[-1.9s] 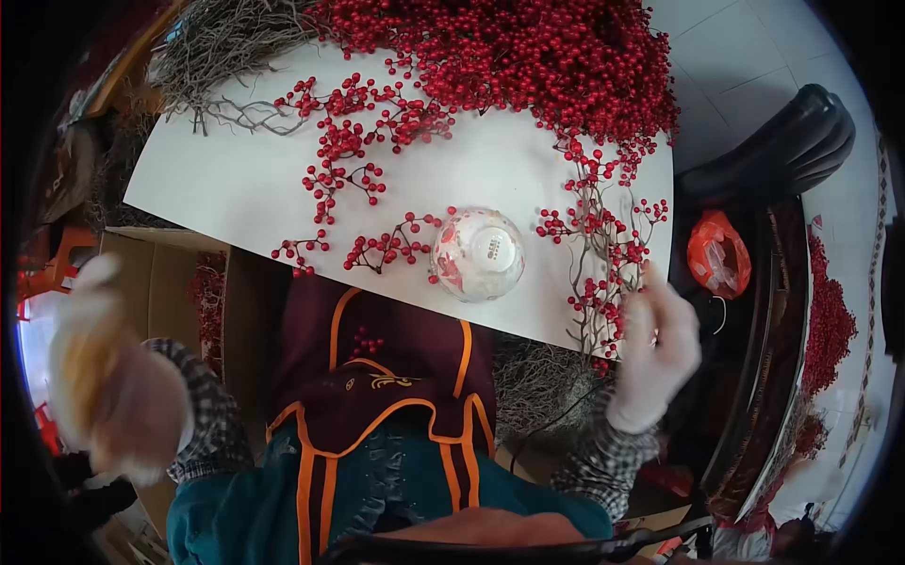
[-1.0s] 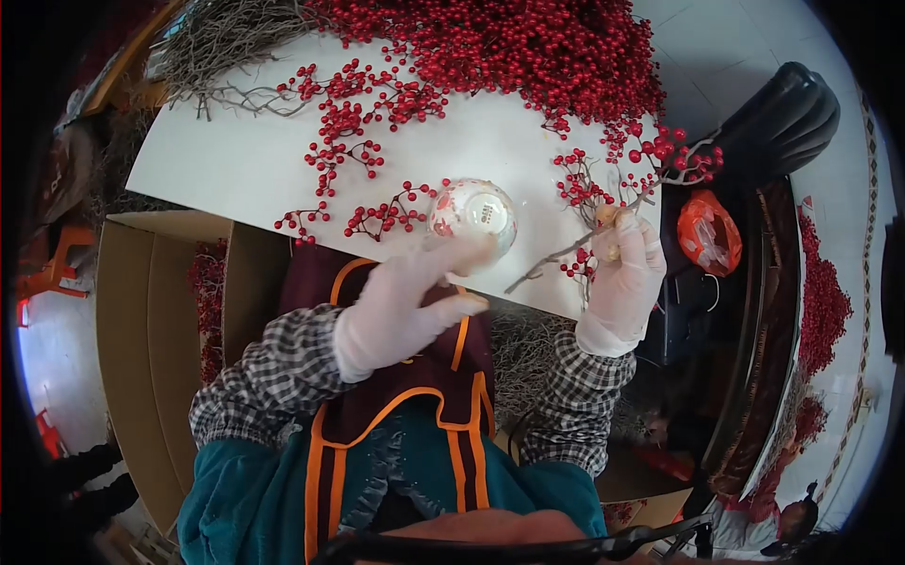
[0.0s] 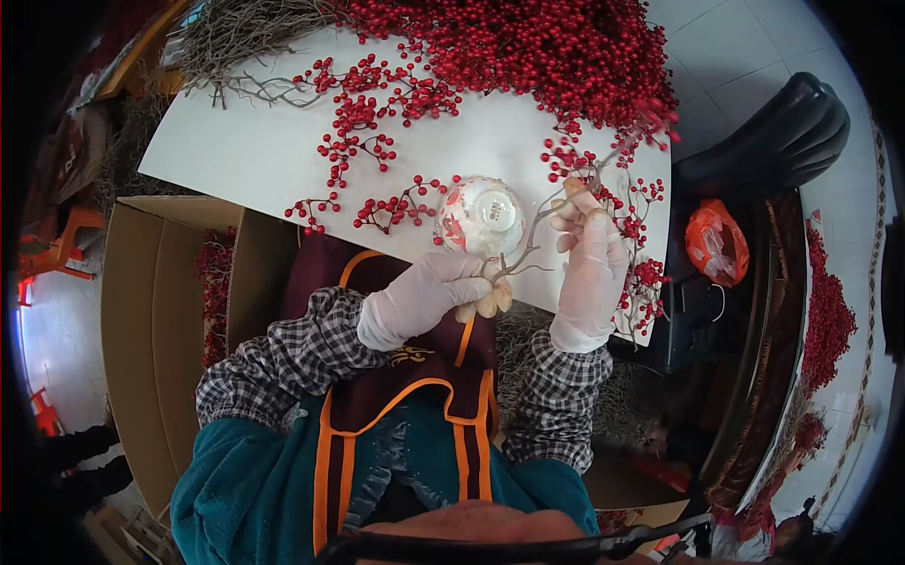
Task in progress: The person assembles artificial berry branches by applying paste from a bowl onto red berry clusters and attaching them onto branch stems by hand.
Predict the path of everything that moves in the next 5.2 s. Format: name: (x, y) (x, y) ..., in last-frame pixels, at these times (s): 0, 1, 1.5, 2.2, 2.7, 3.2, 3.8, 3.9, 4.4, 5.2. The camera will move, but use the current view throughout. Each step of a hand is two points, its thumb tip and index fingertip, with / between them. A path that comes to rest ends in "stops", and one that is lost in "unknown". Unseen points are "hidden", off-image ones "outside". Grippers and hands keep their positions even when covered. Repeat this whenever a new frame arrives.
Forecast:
brown branch stem with red berries: (573, 191) (614, 233) (592, 217) (539, 188) (560, 177) (545, 199) (545, 199) (545, 199) (551, 206) (477, 171)
small red berry cluster: (312, 210) (312, 210) (317, 202) (291, 206) (292, 203) (282, 197) (282, 199) (280, 199) (316, 217) (430, 221)
left hand: (490, 285)/(496, 300) (355, 240)/(366, 220) (310, 204)/(304, 177) (283, 221)/(277, 202) (283, 219)/(277, 199) (266, 212)/(265, 193) (256, 216)/(255, 197) (254, 216)/(254, 198) (296, 231)/(296, 212) (426, 241)/(426, 229)
right hand: (597, 212)/(576, 190) (604, 244)/(592, 229) (588, 244)/(588, 229) (541, 230)/(550, 217) (573, 205)/(563, 191) (562, 250)/(579, 236) (531, 271)/(572, 233) (527, 283)/(572, 243) (535, 273)/(558, 253) (543, 247)/(543, 227)

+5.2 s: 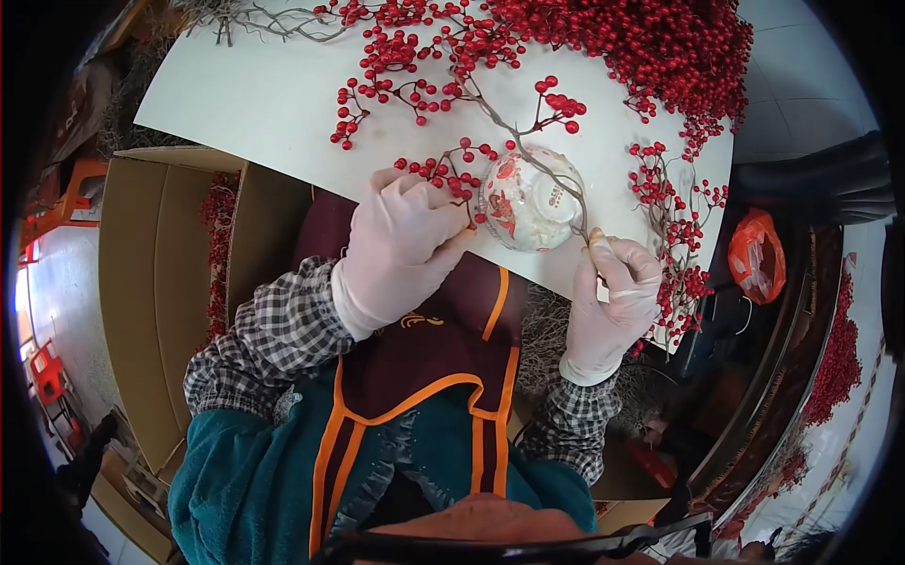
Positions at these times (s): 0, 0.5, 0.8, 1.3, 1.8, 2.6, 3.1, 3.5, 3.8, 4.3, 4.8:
brown branch stem with red berries: (529, 155) (513, 150) (513, 147) (463, 141) (457, 144) (455, 140) (460, 136) (462, 133) (467, 141) stops
small red berry cluster: (467, 215) (485, 214) (488, 206) (492, 206) (486, 206) hidden hidden hidden hidden hidden hidden
left hand: (458, 235)/(461, 223) (477, 221)/(483, 208) (475, 217)/(481, 204) (472, 221)/(477, 201) (471, 221)/(476, 204) (456, 218)/(472, 200) (463, 215)/(470, 202) (463, 211)/(464, 196) (461, 217)/(464, 203) (459, 218)/(458, 205) (452, 227)/(458, 211)
right hand: (590, 258)/(599, 241) (579, 250)/(580, 228) (584, 246)/(589, 231) (522, 241)/(523, 227) (511, 244)/(511, 231) (501, 240)/(495, 220) (493, 235)/(488, 219) (488, 233)/(498, 209) (485, 240)/(496, 208) (479, 248)/(491, 218) (479, 240)/(483, 220)

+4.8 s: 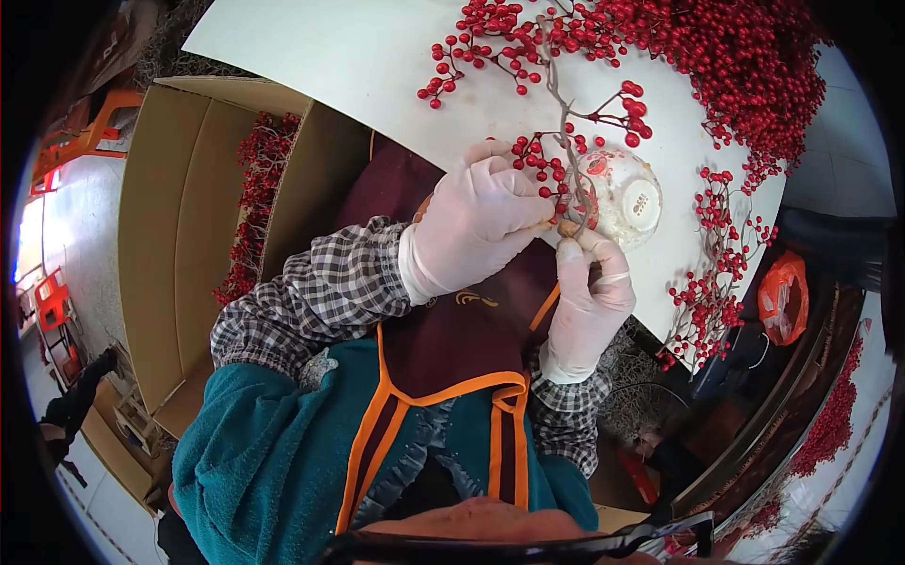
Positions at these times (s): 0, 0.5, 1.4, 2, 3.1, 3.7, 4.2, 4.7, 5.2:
brown branch stem with red berries: (567, 138) (558, 137) (549, 137) (565, 139) (545, 136) (541, 132) (541, 120) (547, 138) (562, 132)
left hand: (538, 226)/(550, 212) (537, 227)/(548, 216) (528, 222)/(542, 215) (534, 218)/(541, 207) (533, 218)/(543, 209) (537, 218)/(544, 205) (521, 183)/(533, 168) (524, 170)/(533, 149) (528, 184)/(542, 159)
right hand: (562, 245)/(570, 225) (559, 244)/(565, 221) (546, 237)/(556, 229) (551, 237)/(564, 225) (546, 234)/(558, 225) (544, 228)/(556, 218) (549, 253)/(610, 215) (641, 317)/(606, 287) (593, 248)/(625, 221)

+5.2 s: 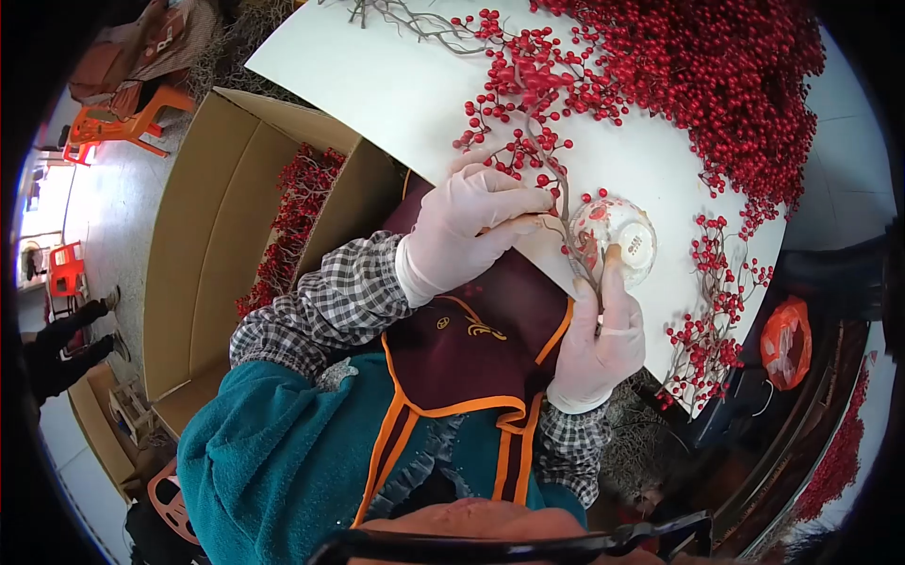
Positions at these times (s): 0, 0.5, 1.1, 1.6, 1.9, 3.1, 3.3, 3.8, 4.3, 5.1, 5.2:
brown branch stem with red berries: (561, 181) (670, 191) (684, 197) (695, 184) (715, 176) (709, 195) (712, 192) (707, 195) (711, 197) (714, 212) (711, 211)
small red berry cluster: hidden (523, 148) (478, 271) (478, 271) (478, 271) (478, 271) (478, 271) (478, 271) (478, 271) (490, 290) (496, 288)
forked red berry cluster: (527, 151) (515, 146) (503, 142) (479, 130) (508, 109) (545, 154) (567, 146) stops
left hand: (532, 224)/(544, 203) (518, 162)/(511, 130) (489, 129)/(498, 109) (462, 123)/(475, 106) (488, 115)/(501, 91) (508, 161)/(527, 141) (504, 126)/(505, 105) (501, 86)/(499, 86) (465, 72)/(490, 50) (472, 276)/(487, 265) (491, 267)/(505, 257)
right hand: (588, 283)/(615, 256) (702, 290)/(670, 286) (727, 301)/(705, 286) (723, 302)/(700, 275) (726, 305)/(702, 277) (720, 311)/(697, 286) (721, 315)/(699, 289) (721, 307)/(697, 279) (722, 315)/(699, 283) (720, 321)/(697, 290) (716, 319)/(691, 288)

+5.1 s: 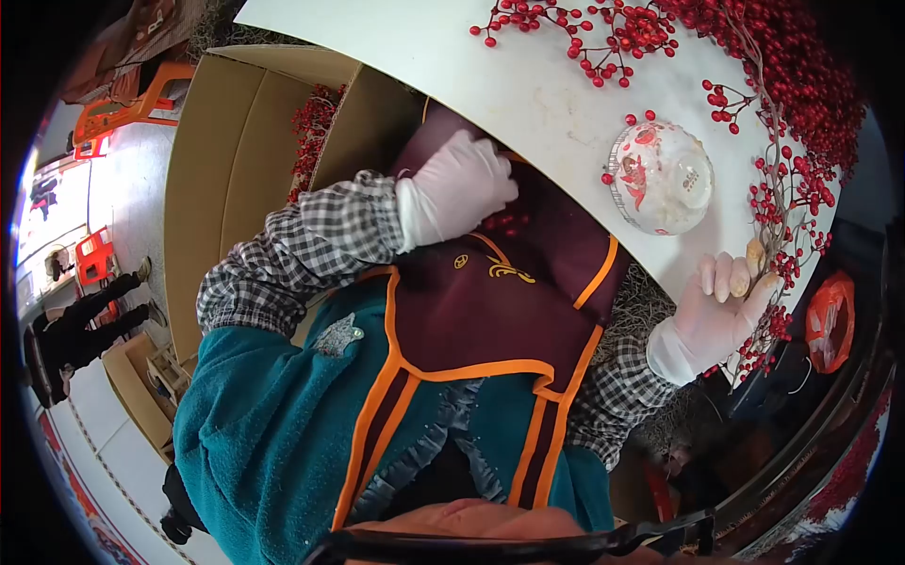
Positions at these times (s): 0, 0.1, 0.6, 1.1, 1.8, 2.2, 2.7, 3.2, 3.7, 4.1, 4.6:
brown branch stem with red berries: (776, 148) (773, 147) (742, 150) (724, 144) (728, 121) (724, 112) (715, 105) (723, 111) (704, 111) (711, 114) (689, 119)
small red berry cluster: (508, 219) (511, 216) (631, 150) (660, 175) (679, 179) (687, 177) (685, 176) (676, 185) (650, 214) (652, 211) (648, 219)
left hand: (485, 203)/(504, 189) (505, 191)/(522, 179) (591, 155)/(615, 127) (639, 180)/(670, 155) (659, 186)/(677, 165) (666, 183)/(689, 167) (659, 181)/(678, 164) (664, 178)/(685, 160) (641, 189)/(685, 190) (673, 184)/(694, 188) (675, 196)/(691, 197)
right hand: (777, 285)/(753, 240) (772, 282)/(746, 237) (746, 250)/(732, 233) (732, 243)/(723, 232) (722, 220)/(731, 209) (725, 221)/(739, 212) (724, 209)/(732, 204) (732, 227)/(732, 228) (709, 223)/(711, 219) (721, 230)/(721, 220) (708, 229)/(711, 222)

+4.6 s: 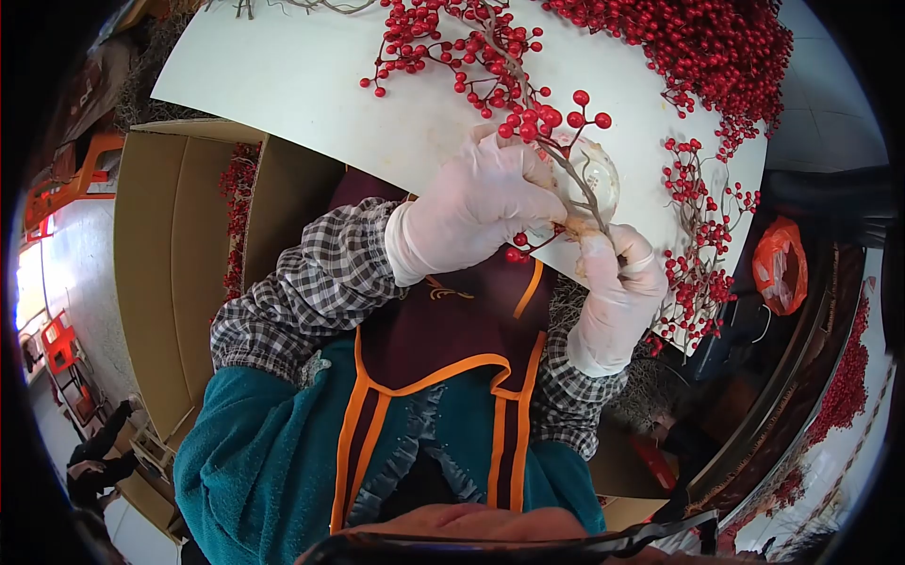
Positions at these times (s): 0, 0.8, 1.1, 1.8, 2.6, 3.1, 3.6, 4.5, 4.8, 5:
brown branch stem with red berries: (556, 153) (542, 156) (545, 158) (542, 154) (678, 139) (779, 251) (706, 278) (635, 313) stops
small red berry cluster: (526, 246) (516, 253) (515, 255) (513, 250) (666, 193) (738, 310) (660, 318) hidden hidden hidden
forked red berry cluster: (486, 90) (486, 90) (486, 90) (486, 90) (486, 90) (463, 75) (414, 70) stops
red berry sprig: hidden hidden hidden hidden hidden hidden (393, 116) (371, 101) (412, 130) (433, 121)
left hand: (545, 222)/(561, 218) (541, 229)/(557, 223) (538, 227)/(555, 220) (533, 218)/(552, 212) (507, 154)/(532, 107) (481, 63)/(488, 31) (401, 59)/(421, 27) (348, 82)/(357, 54) (375, 116)/(382, 77) (311, 58)/(301, 22)
right hand: (585, 236)/(589, 229) (579, 243)/(582, 230) (576, 239)/(580, 229) (562, 229)/(566, 227) (707, 249)/(687, 235) (746, 357)/(728, 341) (682, 342)/(665, 331) (450, 216)/(474, 154) (405, 151)/(430, 99) (430, 149)/(457, 109)

